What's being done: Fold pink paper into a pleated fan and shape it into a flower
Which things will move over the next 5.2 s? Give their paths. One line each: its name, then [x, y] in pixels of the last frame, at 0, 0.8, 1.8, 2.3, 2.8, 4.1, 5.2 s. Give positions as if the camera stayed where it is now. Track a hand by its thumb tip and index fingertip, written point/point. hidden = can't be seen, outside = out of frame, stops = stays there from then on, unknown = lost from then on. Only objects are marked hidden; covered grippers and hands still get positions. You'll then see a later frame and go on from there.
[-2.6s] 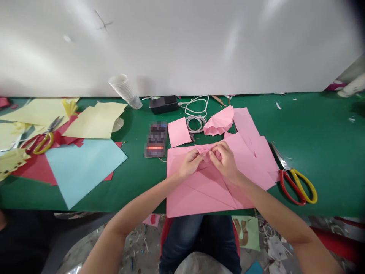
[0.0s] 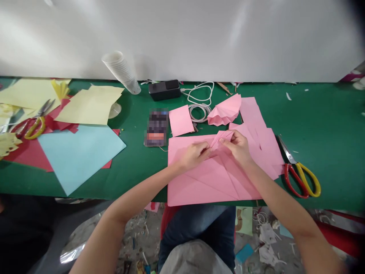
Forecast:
small pleated pink paper: [218, 141] [216, 148] [218, 140] [214, 144] [210, 152] [210, 151] [210, 147]
left hand: [210, 149]/[205, 155] [215, 154]/[202, 160] [212, 145]/[204, 154] [208, 147]/[199, 154] [209, 140]/[201, 145] [211, 160]/[202, 162] [216, 158]/[206, 164]
right hand: [219, 140]/[225, 136] [216, 147]/[217, 147] [227, 135]/[227, 147] [222, 139]/[219, 140] [213, 158]/[215, 159] [214, 152]/[213, 150] [213, 150]/[215, 154]

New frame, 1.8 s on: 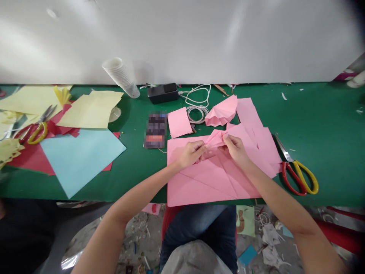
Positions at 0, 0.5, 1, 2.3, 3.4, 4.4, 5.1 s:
small pleated pink paper: [215, 140] [212, 144] [207, 152] [208, 151] [208, 147] [212, 145] [211, 144]
left hand: [209, 145]/[202, 154] [205, 147]/[197, 155] [206, 140]/[199, 146] [209, 160]/[200, 162] [213, 157]/[204, 164] [150, 114]/[147, 107] [153, 121]/[159, 119]
right hand: [223, 135]/[224, 147] [219, 138]/[216, 140] [211, 158]/[212, 159] [211, 152]/[211, 150] [210, 150]/[212, 153] [214, 145]/[219, 149] [214, 146]/[218, 150]

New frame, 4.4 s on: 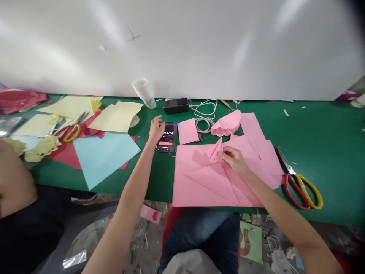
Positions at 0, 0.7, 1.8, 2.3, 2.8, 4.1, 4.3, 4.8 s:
left hand: [163, 123]/[161, 117] [165, 129]/[170, 127] [197, 144]/[198, 144] [215, 152]/[204, 157] [212, 149]/[210, 150] [216, 161]/[213, 140] stops
right hand: [218, 152]/[222, 157] [218, 153]/[221, 158] [217, 154]/[220, 158] [216, 154]/[220, 159] [217, 153]/[217, 148] stops

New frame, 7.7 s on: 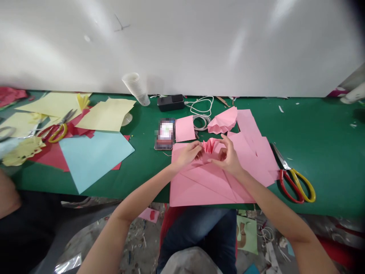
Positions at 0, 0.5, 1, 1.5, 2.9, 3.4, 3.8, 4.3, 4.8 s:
small pleated pink paper: [211, 147] [216, 144] [212, 147] [214, 154] [216, 148] [219, 146] [215, 145] stops
left hand: [202, 145]/[201, 150] [207, 148]/[208, 146] [210, 151]/[204, 153] [212, 157]/[211, 156] [211, 150]/[213, 152] [216, 146]/[210, 150] [212, 144]/[205, 150] [213, 149]/[211, 149] [211, 145]/[208, 146]
right hand: [209, 160]/[220, 135] [219, 146]/[219, 138] [219, 146]/[212, 143] [213, 151]/[216, 154] [220, 146]/[221, 148] [218, 146]/[219, 144] [217, 148]/[218, 150] [218, 147]/[221, 148] [222, 147]/[223, 137]

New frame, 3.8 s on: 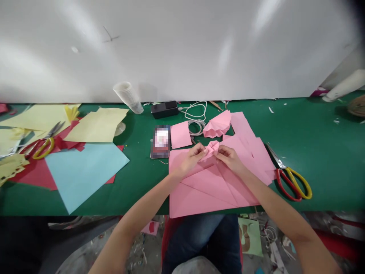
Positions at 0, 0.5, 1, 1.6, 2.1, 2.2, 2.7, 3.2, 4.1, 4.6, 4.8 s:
left hand: [208, 149]/[202, 155] [210, 154]/[208, 154] [207, 150]/[204, 151] [208, 153]/[211, 151] [206, 152]/[202, 151] [205, 153]/[203, 152] [201, 152]/[205, 151] [205, 155]/[205, 153] [210, 153]/[207, 154] stops
right hand: [213, 153]/[214, 155] [215, 152]/[218, 153] [219, 152]/[218, 142] [217, 149]/[222, 145] [211, 158]/[213, 150] [213, 157]/[211, 152] [215, 156]/[214, 153] [216, 152]/[214, 153] [218, 148]/[219, 150] [219, 149]/[222, 150] [218, 148]/[222, 151]

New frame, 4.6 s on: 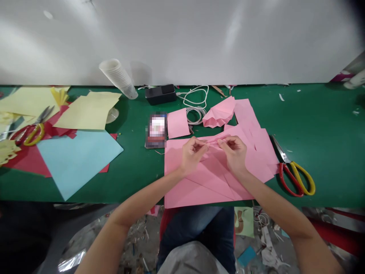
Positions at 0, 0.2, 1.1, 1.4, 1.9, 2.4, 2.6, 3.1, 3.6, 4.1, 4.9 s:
small pleated pink paper: [212, 141] [212, 141] [213, 141] [213, 141] [216, 140] [215, 142] [214, 141] [209, 140] [204, 142] [206, 143] [206, 145]
left hand: [209, 144]/[204, 146] [208, 145]/[204, 147] [209, 144]/[202, 147] [209, 143]/[197, 142] [209, 143]/[208, 139] [212, 145]/[208, 147] [210, 144]/[207, 145] [204, 138]/[197, 130] [203, 138]/[199, 125] [203, 146]/[204, 141] [204, 146]/[205, 136]
right hand: [219, 140]/[223, 142] [218, 140]/[223, 142] [217, 139]/[231, 143] [219, 139]/[232, 142] [222, 137]/[236, 141] [214, 142]/[227, 141] [217, 142]/[225, 138] [214, 144]/[217, 133] [212, 146]/[209, 142] [211, 148]/[209, 141] [214, 145]/[214, 143]

